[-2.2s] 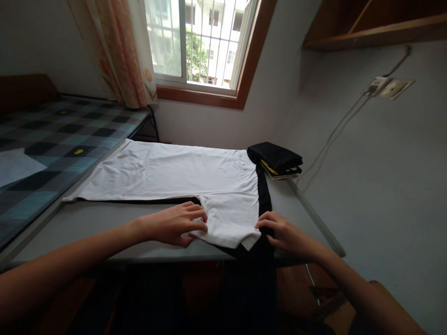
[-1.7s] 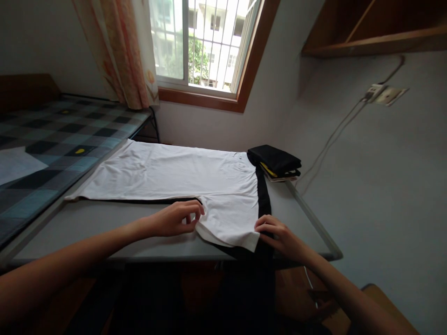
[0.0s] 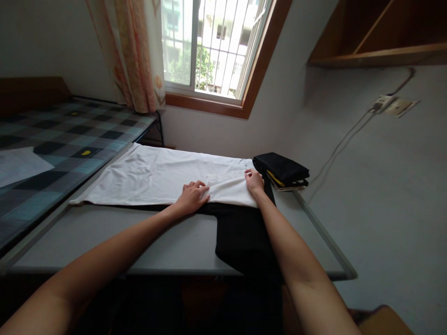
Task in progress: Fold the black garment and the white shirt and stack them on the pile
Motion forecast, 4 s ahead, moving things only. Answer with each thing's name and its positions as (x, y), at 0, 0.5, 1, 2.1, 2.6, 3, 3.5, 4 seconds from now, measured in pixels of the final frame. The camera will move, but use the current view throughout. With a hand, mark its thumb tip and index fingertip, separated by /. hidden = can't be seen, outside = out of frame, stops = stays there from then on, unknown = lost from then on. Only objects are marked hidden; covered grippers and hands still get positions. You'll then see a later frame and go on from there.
left hand: (208, 196)/(210, 191) (209, 196)/(213, 188) (213, 190)/(212, 185) (208, 182)/(206, 173) (214, 188)/(217, 177) (217, 194)/(216, 182) (214, 193)/(213, 183) (185, 184)/(187, 177)
right hand: (247, 176)/(243, 174) (244, 174)/(240, 172) (240, 174)/(240, 171) (239, 173)/(235, 165) (232, 170)/(230, 161) (222, 191)/(220, 181) (237, 186)/(237, 182) (235, 182)/(234, 177)

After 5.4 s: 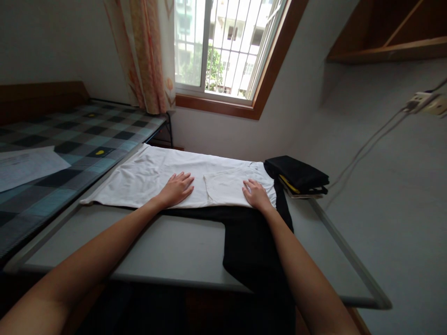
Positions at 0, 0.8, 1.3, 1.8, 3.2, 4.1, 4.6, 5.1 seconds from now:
white T-shirt: (193, 180) (193, 180) (193, 180) (193, 180) (193, 174) (190, 180) (188, 189) (186, 193)
left hand: (192, 187)/(194, 179) (265, 266)/(264, 254) unknown
right hand: (244, 188)/(243, 182) (244, 188)/(242, 182) (244, 188)/(242, 183) (244, 188)/(242, 183) (283, 192)/(273, 189) (284, 216)/(275, 217) (281, 226)/(273, 227) (277, 231)/(274, 237)

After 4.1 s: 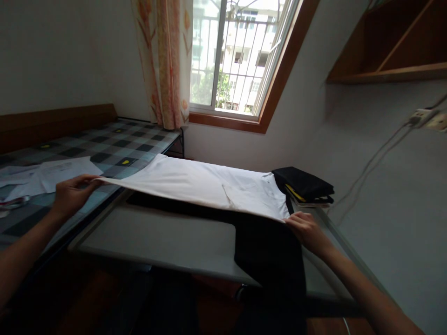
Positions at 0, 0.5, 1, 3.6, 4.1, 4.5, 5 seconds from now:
white T-shirt: (207, 183) (205, 191) (203, 194) (204, 186) stops
left hand: (105, 177)/(101, 178) (100, 188)/(96, 187) (90, 178)/(88, 176) (134, 176)/(133, 177) (146, 180)/(146, 177) (147, 171)/(144, 171) (176, 180)/(176, 176)
right hand: (288, 220)/(281, 221) (286, 229)/(279, 230) (281, 231)/(279, 236) (268, 200)/(269, 202) (270, 201)/(270, 201) (270, 199)/(270, 200) (258, 195)/(260, 191)

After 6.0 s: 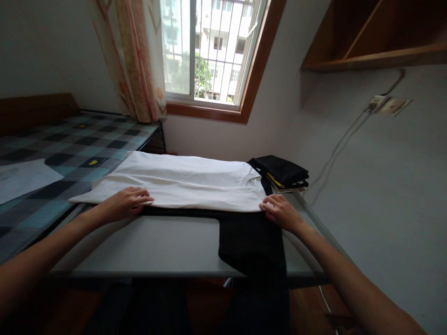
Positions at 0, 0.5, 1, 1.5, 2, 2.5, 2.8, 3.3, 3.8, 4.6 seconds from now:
white T-shirt: (184, 181) (188, 181) (185, 189) (185, 193) (187, 192) (188, 196) (189, 198) (190, 197) (186, 191) hidden
left hand: (141, 204)/(151, 204) (97, 197)/(100, 198) unknown
right hand: (266, 210)/(260, 210) (270, 198)/(266, 199) (278, 221)/(268, 219) (270, 221)/(267, 226) (243, 181)/(240, 181) (233, 160)/(234, 160) (231, 159)/(233, 161) (232, 156)/(229, 157) (231, 181)/(228, 182) unknown

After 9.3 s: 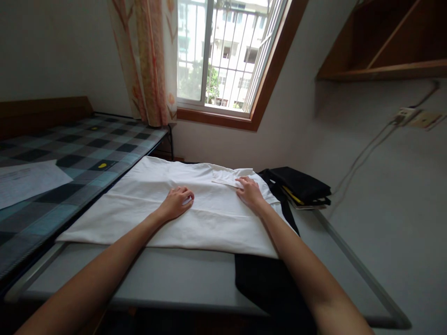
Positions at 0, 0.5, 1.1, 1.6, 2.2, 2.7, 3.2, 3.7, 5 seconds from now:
left hand: (192, 201)/(193, 201) (192, 201)/(193, 201) (191, 201)/(192, 201) (193, 200)/(195, 199) (197, 208)/(198, 199) stops
right hand: (239, 189)/(235, 181) (242, 193)/(240, 191) (217, 182)/(215, 183) (233, 198)/(234, 187) stops

